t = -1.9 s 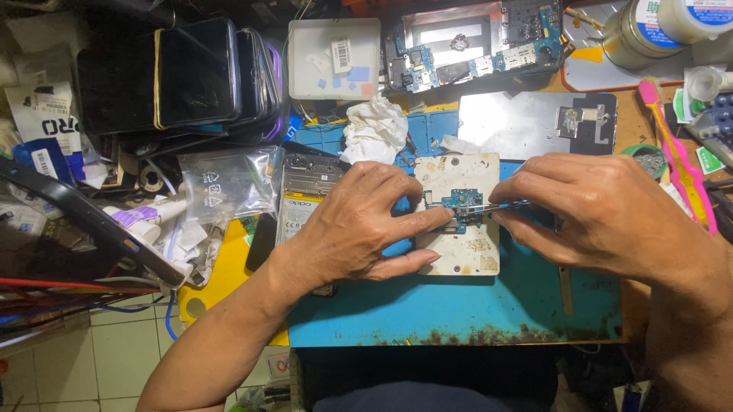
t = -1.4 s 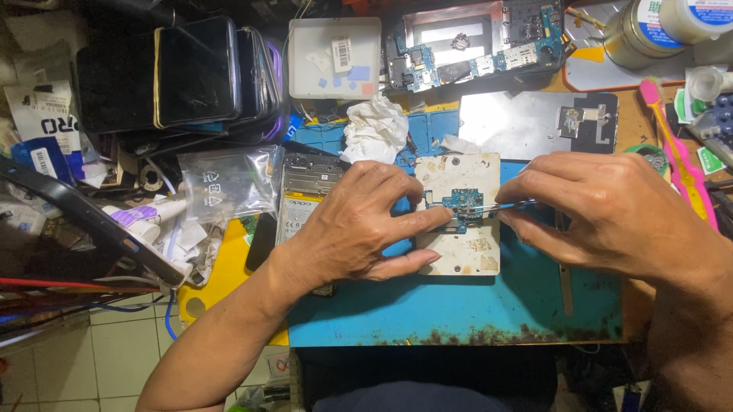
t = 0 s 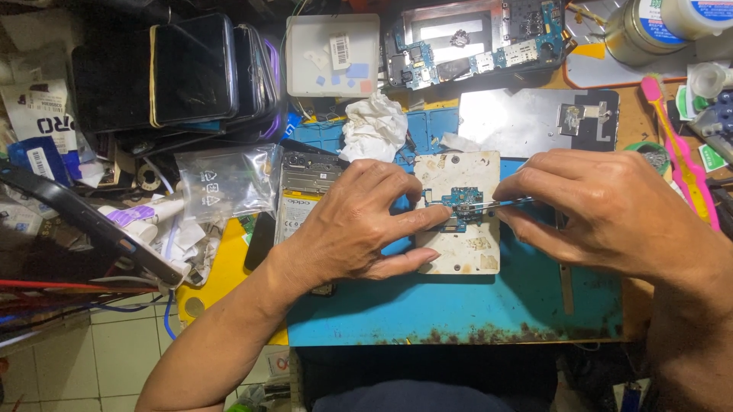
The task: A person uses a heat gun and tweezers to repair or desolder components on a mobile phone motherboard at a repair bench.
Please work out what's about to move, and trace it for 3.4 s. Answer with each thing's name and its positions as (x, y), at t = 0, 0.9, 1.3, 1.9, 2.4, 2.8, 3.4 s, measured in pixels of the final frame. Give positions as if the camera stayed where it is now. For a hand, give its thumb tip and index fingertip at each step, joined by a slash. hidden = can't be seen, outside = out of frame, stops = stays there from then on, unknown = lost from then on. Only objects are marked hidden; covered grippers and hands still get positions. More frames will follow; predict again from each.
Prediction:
left hand: (436, 252)/(442, 211) (436, 252)/(442, 211) (436, 250)/(442, 210) (436, 251)/(442, 210) (436, 251)/(442, 210) (437, 251)/(440, 206) (431, 221)/(422, 179)
right hand: (503, 213)/(508, 200) (503, 215)/(506, 202) (503, 214)/(508, 203) (502, 215)/(507, 204) (503, 216)/(506, 203) (503, 217)/(506, 202) (495, 191)/(504, 179)

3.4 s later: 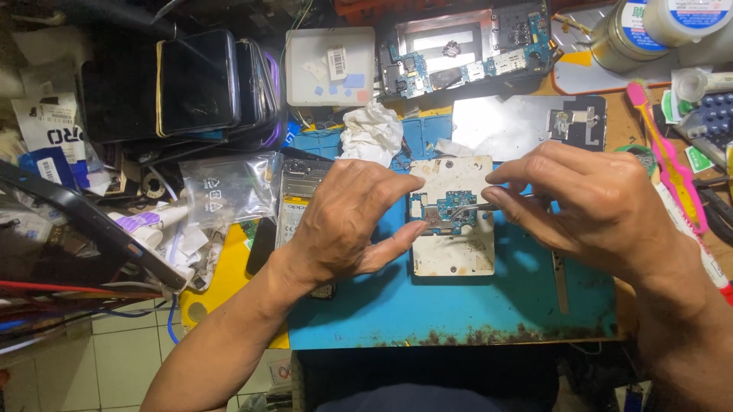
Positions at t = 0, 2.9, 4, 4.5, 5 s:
fine metal tweezers: (493, 206) (403, 223) (410, 236) stops
black heat gun: hidden (714, 243) (678, 163) (657, 161) (648, 164)
left hand: (427, 223)/(417, 183) (417, 230)/(430, 217) (423, 238)/(430, 223) stops
right hand: (487, 194)/(495, 182) outside/(692, 186) (657, 174)/outside (677, 163)/outside (662, 171)/outside

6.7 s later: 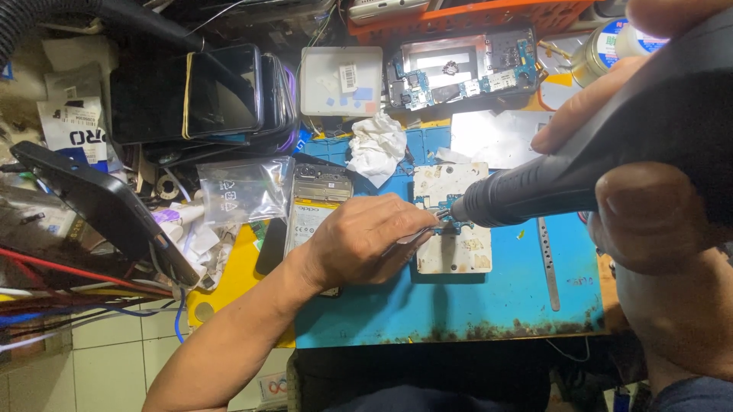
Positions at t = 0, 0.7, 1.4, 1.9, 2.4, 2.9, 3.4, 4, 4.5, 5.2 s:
right hand: (608, 172)/(630, 6) (600, 175)/(615, 22) (594, 173)/(624, 14) (581, 172)/(624, 25) (588, 169)/(627, 22) (585, 171)/(622, 26) (596, 171)/(625, 14) (594, 171)/(625, 15) (599, 174)/(628, 17) (598, 178)/(628, 13)

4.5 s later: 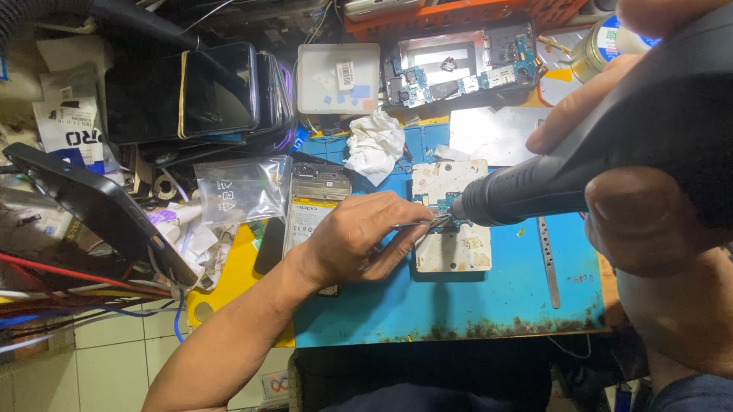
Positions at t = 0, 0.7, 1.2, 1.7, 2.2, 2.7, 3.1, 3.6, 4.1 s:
fine metal tweezers: (413, 223) (412, 220) (414, 224) (415, 225) (415, 224) (415, 224) (415, 224) (406, 207) (486, 149)
black heat gun: (605, 158) (604, 158) (602, 158) (601, 159) (601, 160) (600, 159) (601, 160) (640, 170) outside
left hand: (422, 230)/(432, 217) (423, 228)/(430, 214) (425, 230)/(433, 218) (425, 231)/(433, 218) (425, 231)/(433, 218) (426, 231)/(433, 218) (425, 232)/(435, 217) (417, 213)/(422, 205) (498, 164)/(499, 149)
right hand: (599, 171)/(628, 9) (598, 176)/(628, 6) (590, 173)/(621, 11) (588, 176)/(618, 5) (593, 180)/(617, 9) (591, 182)/(625, 9) (575, 194)/(591, 37) (681, 203)/(647, 115) outside

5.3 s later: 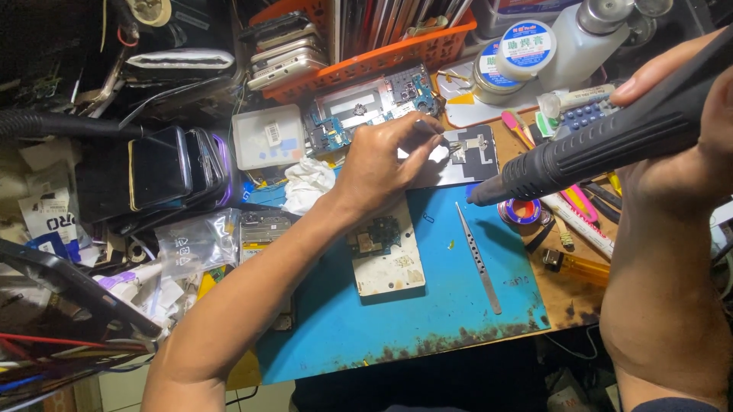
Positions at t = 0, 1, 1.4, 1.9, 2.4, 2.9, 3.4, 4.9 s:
fine metal tweezers: (433, 133) (430, 132) (355, 186) (317, 238) (325, 237) stops
black heat gun: (607, 142) (602, 143) (573, 169) (441, 190) (431, 188) (429, 187) (418, 189) (415, 189)
left hand: (440, 143)/(440, 132) (436, 137)/(440, 132) (360, 191)/(366, 189) (326, 246)/(327, 236) (336, 248)/(337, 236) stops
right hand: (721, 69)/(646, 98) (714, 70)/(640, 94) (685, 118)/(616, 126) (435, 201)/(427, 172) (418, 199)/(428, 86) (416, 190)/(423, 84) (395, 190)/(410, 73) (391, 201)/(402, 74)

